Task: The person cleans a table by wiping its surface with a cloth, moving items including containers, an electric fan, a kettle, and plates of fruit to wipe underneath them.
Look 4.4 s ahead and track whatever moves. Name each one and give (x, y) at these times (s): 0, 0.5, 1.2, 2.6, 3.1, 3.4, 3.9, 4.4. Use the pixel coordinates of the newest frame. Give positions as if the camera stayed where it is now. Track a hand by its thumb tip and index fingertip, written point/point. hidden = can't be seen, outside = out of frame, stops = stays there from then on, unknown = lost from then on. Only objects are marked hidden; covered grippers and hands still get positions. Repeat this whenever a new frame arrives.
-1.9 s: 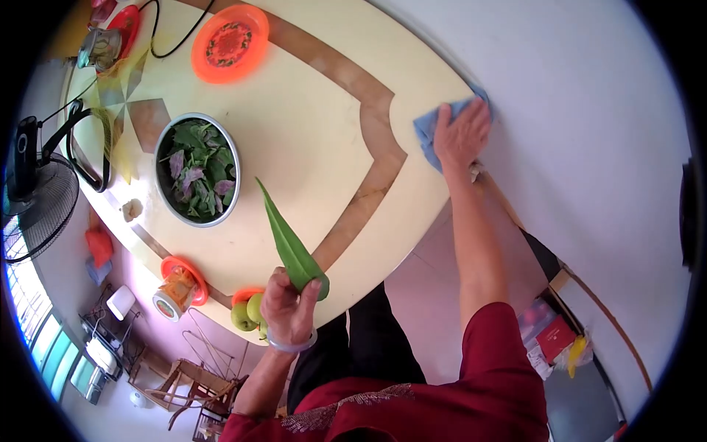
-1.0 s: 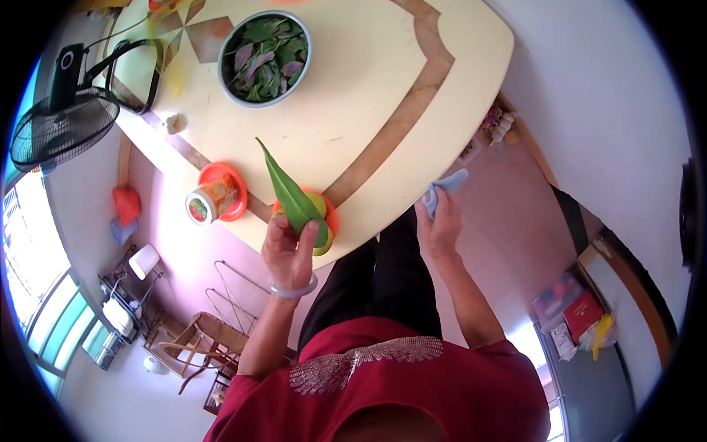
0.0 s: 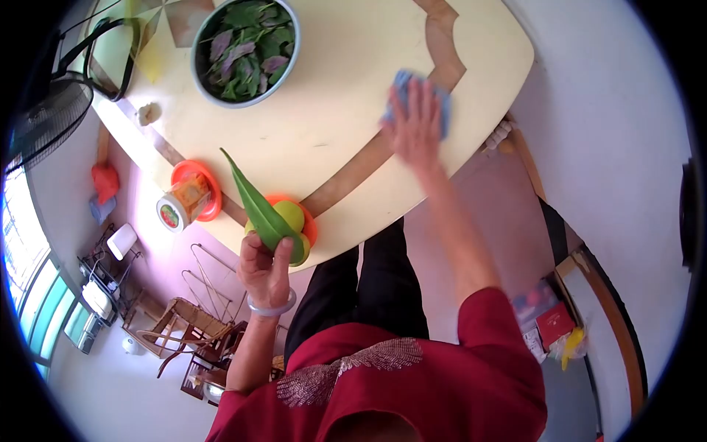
blue cloth: (418, 105) (468, 107) (348, 243) outside outside outside outside (524, 42)
long green okra pod: (260, 210) (282, 213) (252, 296) (261, 155) (262, 140) (288, 108) (296, 115) (351, 133)
left hand: (289, 241)/(278, 233) (302, 237)/(291, 228) (279, 301)/(269, 298) (293, 193)/(280, 187) (299, 177)/(285, 177) (319, 156)/(303, 153) (328, 155)/(313, 153) (372, 189)/(358, 183)
right hand: (383, 122)/(393, 89) (438, 109)/(458, 86) (346, 234)/(342, 212) (413, 6)/outside outside (322, 19)/outside outside (506, 43)/(529, 40)

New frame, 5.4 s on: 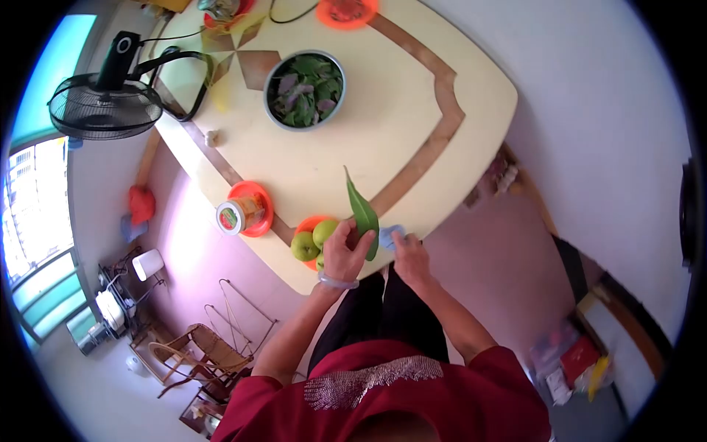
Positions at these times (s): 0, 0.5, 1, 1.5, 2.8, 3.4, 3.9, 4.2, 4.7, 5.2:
blue cloth: (392, 238) (406, 197) stops
long green okra pod: (362, 212) (352, 170) (348, 172) stops
metal bowl of leafy greens: (305, 90) (305, 90) (305, 89) (430, 41) (483, 79) stops
orange patterned plate: (347, 9) (347, 9) (347, 9) (347, 9) (347, 7) (433, 30) stops
left hand: (371, 233)/(361, 228) (356, 176)/(342, 181) (317, 125)/(320, 124) (402, 72)/(400, 69) (338, 24)/(337, 34) (411, 38)/(405, 39) (375, 122)/(379, 124) (388, 234)/(391, 234) (353, 285)/(352, 280) (341, 310)/(338, 302)
right hand: (396, 252)/(394, 234) (438, 112)/(450, 91) (452, 82)/(462, 70) (451, 91)/(462, 76) (404, 106)/(404, 85) (404, 107)/(405, 87) (404, 106)/(403, 87) (403, 107)/(400, 87) (358, 179)/(365, 172) (357, 186)/(359, 182)

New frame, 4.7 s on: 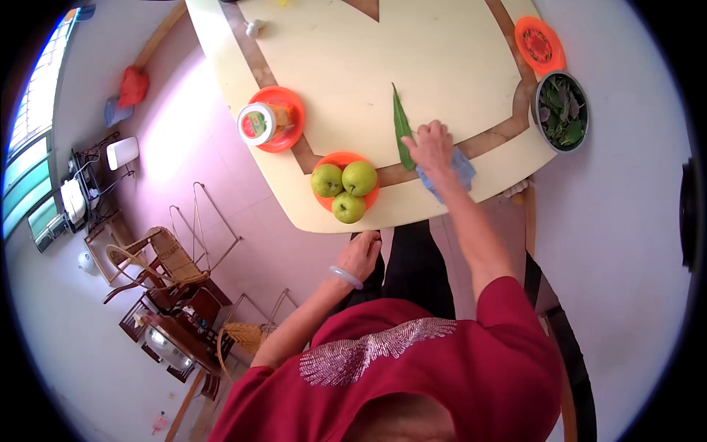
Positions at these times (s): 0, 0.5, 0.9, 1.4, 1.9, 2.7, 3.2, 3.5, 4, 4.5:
blue cloth: (451, 173) (451, 173) (451, 173) (451, 173) (448, 159) (490, 123) (522, 166) (502, 188) (470, 198) (378, 183)
long green okra pod: (402, 129) (402, 125) (456, 116) (535, 50) (533, 56) stops
orange plate of green pears: (345, 186) (345, 186) (345, 186) (345, 186) (345, 186) (362, 178) (476, 147) (484, 147) (471, 148) (471, 148)
left hand: (378, 243)/(376, 237) (354, 265)/(352, 255) (358, 259)/(354, 248) (391, 237)/(387, 227) (334, 233)/(330, 228) (337, 193)/(329, 177) (442, 156)/(439, 139) (450, 157)/(445, 141) (360, 155)/(354, 155) (284, 142)/(287, 143)
right hand: (415, 136)/(424, 132) (412, 142)/(416, 140) (475, 127)/(474, 122) (534, 70)/(543, 68) (424, 164)/(439, 140) (468, 136)/(479, 114) (511, 169)/(526, 158) (493, 194)/(511, 181) (452, 202)/(474, 195) (370, 203)/(359, 185)

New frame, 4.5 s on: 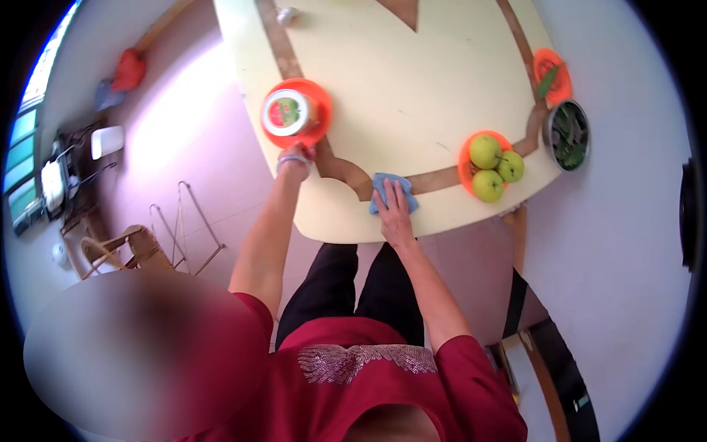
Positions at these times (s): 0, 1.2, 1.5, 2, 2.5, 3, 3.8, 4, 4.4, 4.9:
blue cloth: (393, 193) (400, 205) (400, 205) (400, 205) (400, 205) (400, 205) (400, 205) (402, 198) (425, 109) (444, 214)
long green okra pod: (547, 82) (554, 80) (534, 63) (370, 138) (350, 161) (345, 155) (346, 149) (346, 149) (336, 160) (368, 156)
orange patterned plate: (552, 77) (549, 72) (524, 56) (365, 149) (346, 163) (348, 163) (350, 164) (350, 163) (342, 174) (371, 169)
jar with white lid: (291, 114) (345, 179) (358, 167) (295, 207) (322, 214) (333, 189) (341, 180) (341, 182) (334, 196) (364, 192)
red-orange plastic plate: (298, 114) (348, 167) (348, 167) (348, 167) (348, 167) (348, 167) (348, 167) (349, 166) (342, 177) (368, 173)
left hand: (297, 142)/(300, 143) (332, 196)/(329, 197) (376, 183)/(336, 178) (324, 210)/(280, 214) (351, 225)/(307, 218) (356, 201)/(308, 187) (324, 206)/(303, 202) (312, 187)/(312, 185) (307, 192)/(317, 192) (329, 186)/(340, 188)
right hand: (387, 213)/(378, 193) (538, 85)/(537, 91) (529, 74)/(525, 77) (396, 143)/(400, 142) (382, 163)/(388, 156) (379, 154)/(383, 153) (400, 175)/(400, 162) (388, 215)/(391, 191) (406, 127)/(411, 103) (434, 228)/(440, 208)

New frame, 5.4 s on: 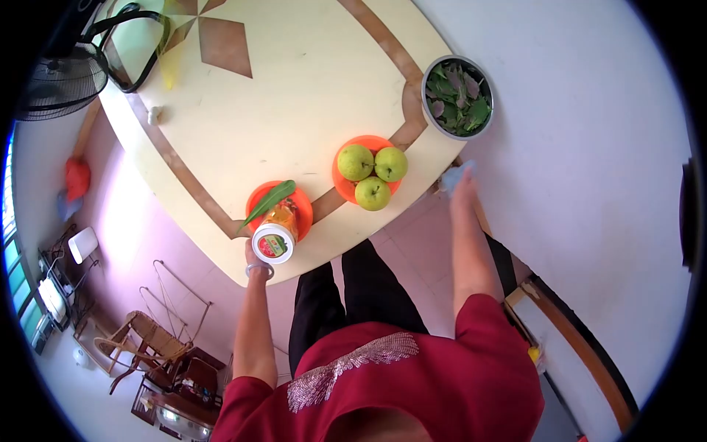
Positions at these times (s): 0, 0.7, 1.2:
blue cloth: (456, 177) (436, 127) (433, 124)
metal bowl of leafy greens: (457, 97) (410, 65) (411, 64)
left hand: (253, 240)/(261, 239) (335, 194)/(330, 196) (335, 199)/(328, 199)
right hand: (459, 167)/(459, 164) (438, 115)/(438, 113) (417, 136)/(430, 114)

